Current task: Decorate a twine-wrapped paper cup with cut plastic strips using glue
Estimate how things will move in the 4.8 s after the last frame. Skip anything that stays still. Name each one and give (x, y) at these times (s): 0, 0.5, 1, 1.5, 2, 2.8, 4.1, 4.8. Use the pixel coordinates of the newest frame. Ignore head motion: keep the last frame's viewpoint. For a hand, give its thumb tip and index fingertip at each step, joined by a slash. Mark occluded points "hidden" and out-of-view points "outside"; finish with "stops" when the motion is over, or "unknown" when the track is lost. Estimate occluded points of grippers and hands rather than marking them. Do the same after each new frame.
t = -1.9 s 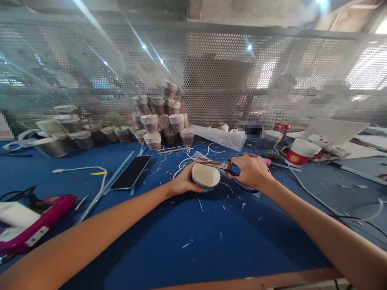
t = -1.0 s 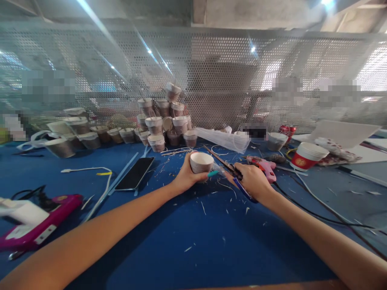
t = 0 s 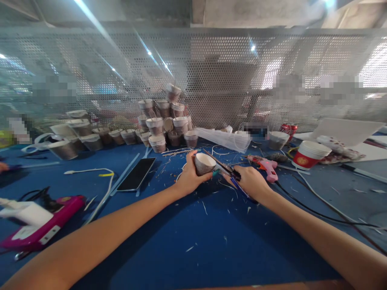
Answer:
right hand: (226, 174)/(234, 179) (225, 175)/(234, 180) (226, 174)/(234, 178) (230, 170)/(237, 175) (227, 173)/(236, 171) (223, 173)/(237, 170) (228, 169)/(239, 165) (228, 170)/(238, 166)

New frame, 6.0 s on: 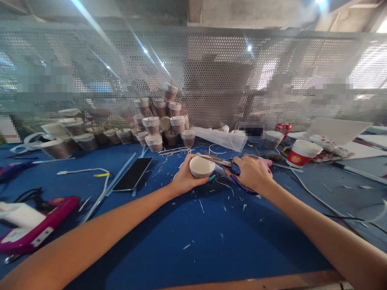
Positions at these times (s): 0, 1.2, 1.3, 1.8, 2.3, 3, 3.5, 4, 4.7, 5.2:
left hand: (209, 179)/(200, 159) (209, 183)/(204, 162) (210, 183)/(205, 162) (210, 186)/(206, 163) (210, 184)/(206, 161) (210, 185)/(205, 162) (210, 184)/(205, 162) (213, 186)/(209, 163) stops

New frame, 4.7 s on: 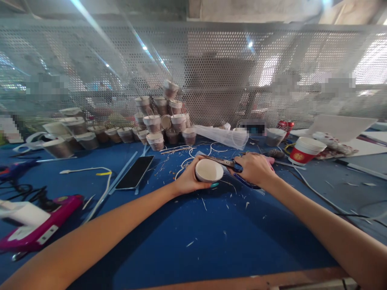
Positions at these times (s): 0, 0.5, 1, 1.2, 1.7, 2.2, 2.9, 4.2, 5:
twine-wrapped paper cup: (209, 172) (208, 170) (209, 171) (208, 171) (208, 170) (203, 166) (200, 166) (199, 164) (202, 166)
blue-handled scissors: (229, 164) (230, 162) (230, 163) (229, 164) (230, 164) (234, 161) (241, 156) (229, 165) (227, 167)
left hand: (214, 186)/(210, 162) (215, 184)/(211, 161) (215, 184)/(211, 161) (215, 185)/(210, 161) (214, 185)/(209, 161) (205, 168)/(207, 157) (201, 166)/(206, 157) (205, 167)/(204, 156) (200, 168)/(210, 159)

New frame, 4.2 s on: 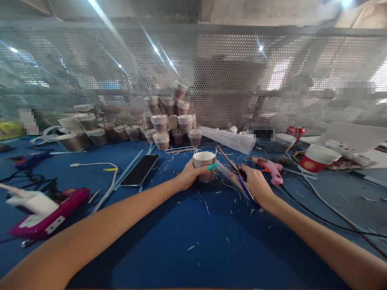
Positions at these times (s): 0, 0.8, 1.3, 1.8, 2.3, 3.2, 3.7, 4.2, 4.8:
left hand: (211, 169)/(210, 158) (206, 170)/(217, 162) (214, 176)/(213, 158) (217, 175)/(204, 153) (217, 176)/(205, 154) stops
right hand: (231, 174)/(241, 180) (229, 174)/(236, 180) (236, 168)/(244, 174) (233, 174)/(243, 172) (233, 175)/(242, 173) (231, 172)/(243, 171) (233, 175)/(243, 174) (234, 169)/(245, 171) (232, 173)/(242, 170)

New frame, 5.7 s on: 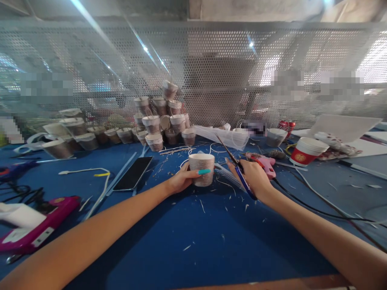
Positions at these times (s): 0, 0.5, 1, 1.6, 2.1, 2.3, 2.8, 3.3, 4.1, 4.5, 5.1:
twine-wrapped paper cup: (202, 169) (196, 163) (193, 158) (199, 162) (200, 158) (189, 150) (187, 150) (197, 154) (210, 168) stops
bundle of clear plastic strips: (227, 173) (227, 173) (227, 173) (227, 173) (234, 178) (231, 178) (234, 160) (234, 167) (223, 172) (171, 165) (173, 197)
pink hot glue gun: (265, 162) (265, 162) (265, 162) (265, 162) (265, 162) (265, 162) (265, 162) (265, 162) (265, 162) (254, 156) (259, 154)
left hand: (203, 173)/(211, 163) (204, 166)/(203, 157) (200, 162)/(196, 154) (203, 170)/(208, 157) (202, 168)/(201, 152) (196, 158)/(190, 144) (194, 156)/(189, 145) (203, 161)/(197, 150) (204, 150)/(203, 139) (189, 135)/(190, 134) (208, 180)/(204, 150)
right hand: (229, 163)/(236, 171) (231, 163)/(238, 170) (244, 165)/(245, 161) (232, 164)/(237, 164) (234, 172)/(230, 170) (230, 169)/(232, 164) (234, 159)/(230, 162) (228, 161)/(223, 162) (222, 178)/(216, 179) (245, 153)/(256, 151) (253, 159)/(259, 160)

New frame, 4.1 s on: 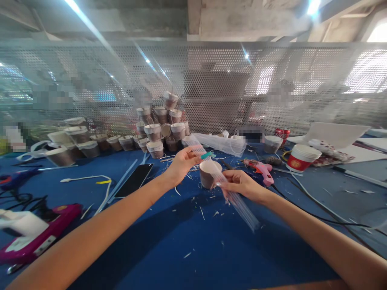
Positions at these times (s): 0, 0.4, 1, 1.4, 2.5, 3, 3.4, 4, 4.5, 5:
twine-wrapped paper cup: (209, 175) (209, 175) (210, 174) (204, 170) (197, 164) (200, 164) (198, 165) (202, 173) stops
bundle of clear plastic strips: (221, 179) (175, 173) (175, 203) (175, 207) (177, 200) (185, 195) (184, 192) (183, 188) stops
pink hot glue gun: (262, 169) (251, 163) (256, 161) (240, 154) (234, 157) (232, 162) (231, 164) (235, 156) stops
left hand: (204, 158)/(203, 148) (190, 144)/(191, 143) (208, 187)/(204, 157) (208, 177)/(206, 168) (198, 170)/(198, 165) (206, 175)/(202, 160) (204, 169)/(203, 159) (201, 175)/(208, 167) stops
right hand: (221, 184)/(215, 185) (242, 160)/(253, 159) (251, 166)/(257, 167) (235, 164)/(246, 163) (228, 167)/(229, 164) (227, 170)/(222, 166) (224, 172)/(222, 167) (234, 166)/(243, 171) stops

